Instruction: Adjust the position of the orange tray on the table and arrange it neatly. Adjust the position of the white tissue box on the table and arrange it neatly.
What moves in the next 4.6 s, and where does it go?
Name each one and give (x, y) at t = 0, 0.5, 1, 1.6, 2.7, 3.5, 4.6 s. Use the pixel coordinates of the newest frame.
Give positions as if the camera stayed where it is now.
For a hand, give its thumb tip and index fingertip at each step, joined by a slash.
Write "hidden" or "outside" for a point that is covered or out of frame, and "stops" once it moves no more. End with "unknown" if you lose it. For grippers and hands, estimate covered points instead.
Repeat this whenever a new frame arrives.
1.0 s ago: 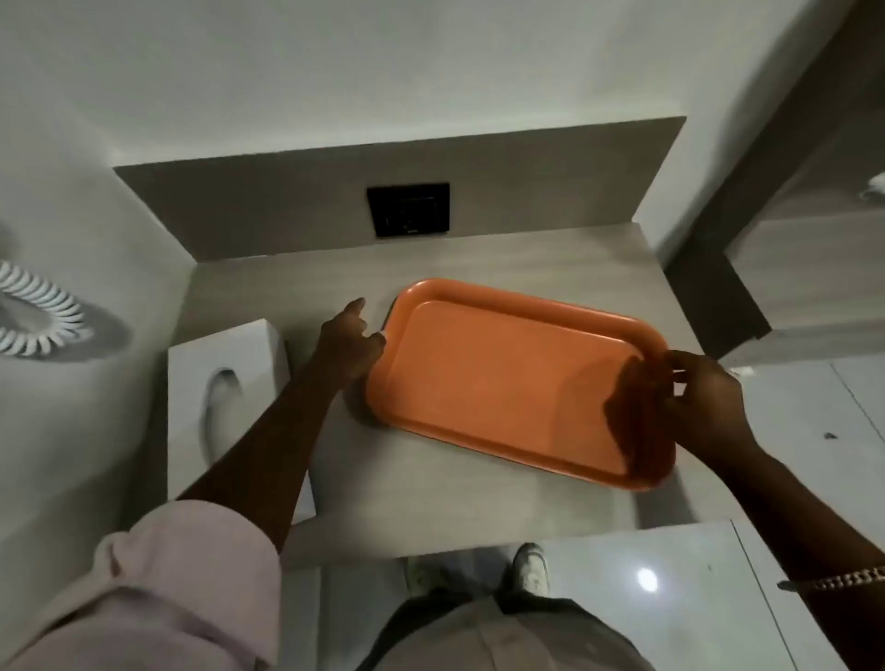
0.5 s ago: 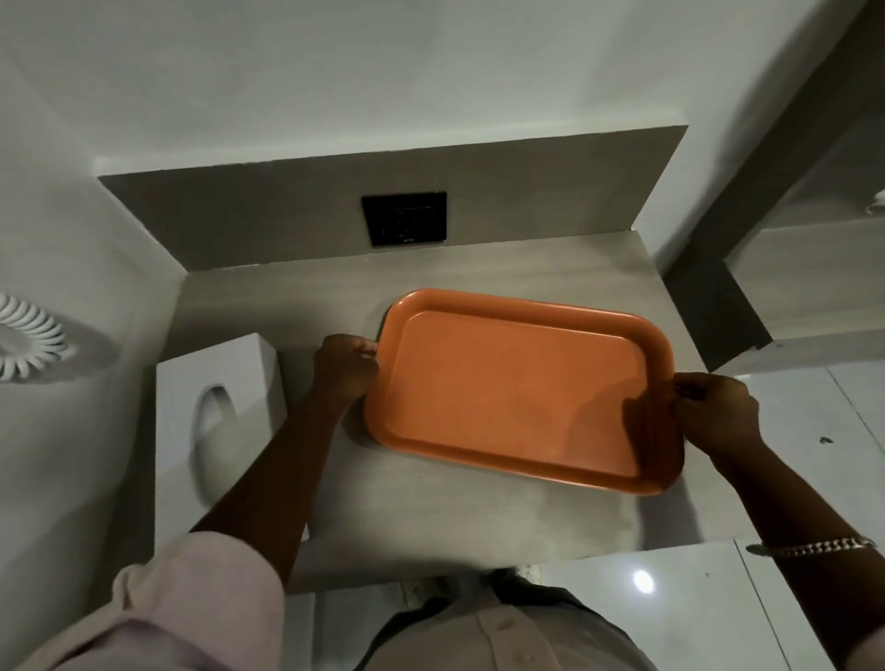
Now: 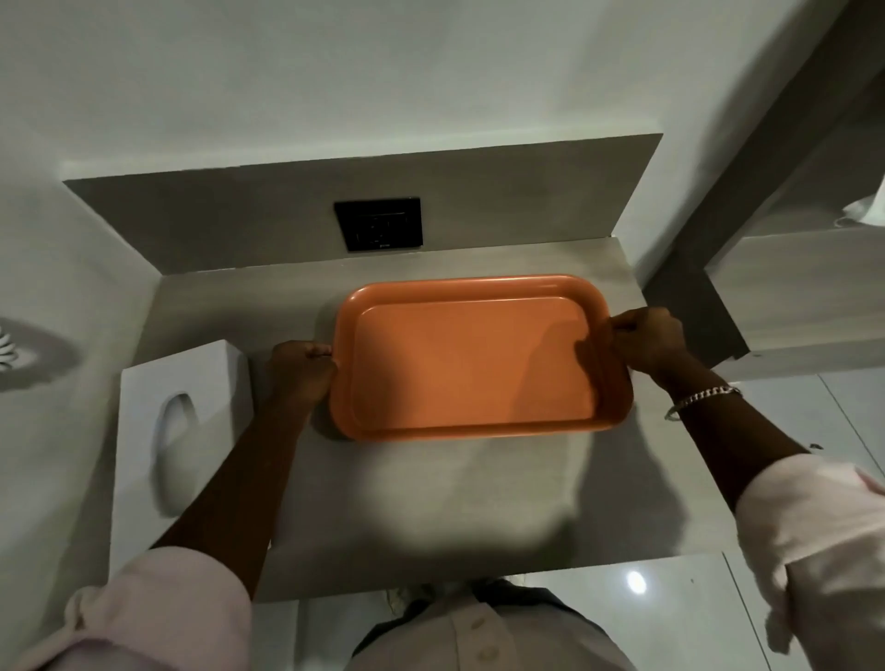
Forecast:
orange plastic tray: (480, 358) (469, 355) (475, 354) (465, 319) (451, 294) stops
white tissue box: (184, 457) (184, 457) (184, 457) (184, 457) (184, 457) (175, 459) (133, 453)
left hand: (333, 368)/(333, 354) (400, 388)/(373, 349) (463, 476)/(439, 415) (461, 424)/(429, 373) (277, 453)/(203, 418) (233, 456)/(121, 459) (217, 543)/(165, 490)
right hand: (604, 335)/(602, 335) (563, 360)/(579, 334) (495, 475)/(516, 410) (480, 424)/(501, 364) (330, 493)/(313, 422) (293, 510)/(269, 449) (179, 491)/(133, 441)

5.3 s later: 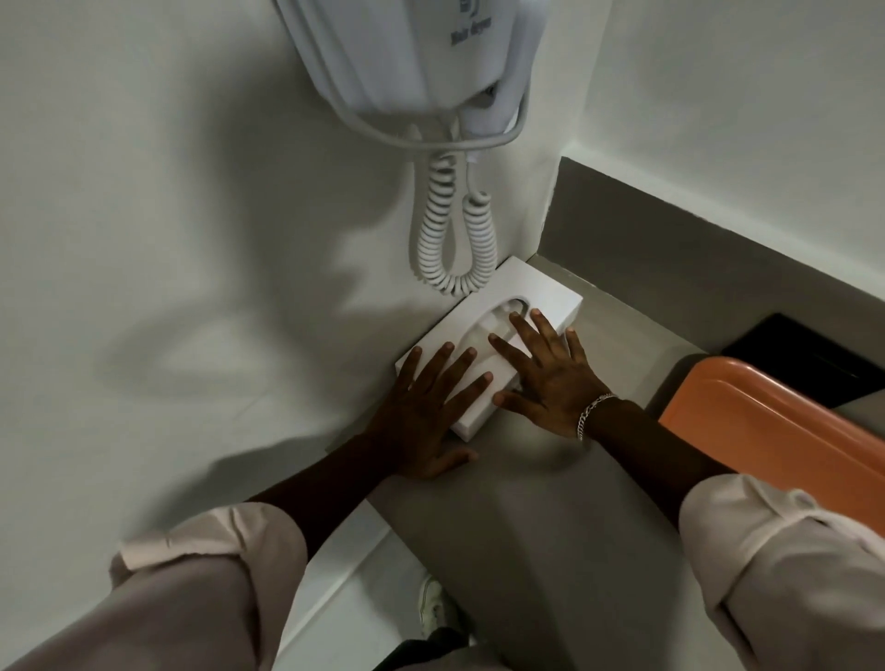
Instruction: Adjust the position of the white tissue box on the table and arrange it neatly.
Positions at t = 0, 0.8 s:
white tissue box: (489, 342) (526, 305)
left hand: (477, 451)/(480, 374) (515, 409)/(517, 333)
right hand: (495, 395)/(495, 333) (532, 353)/(535, 287)

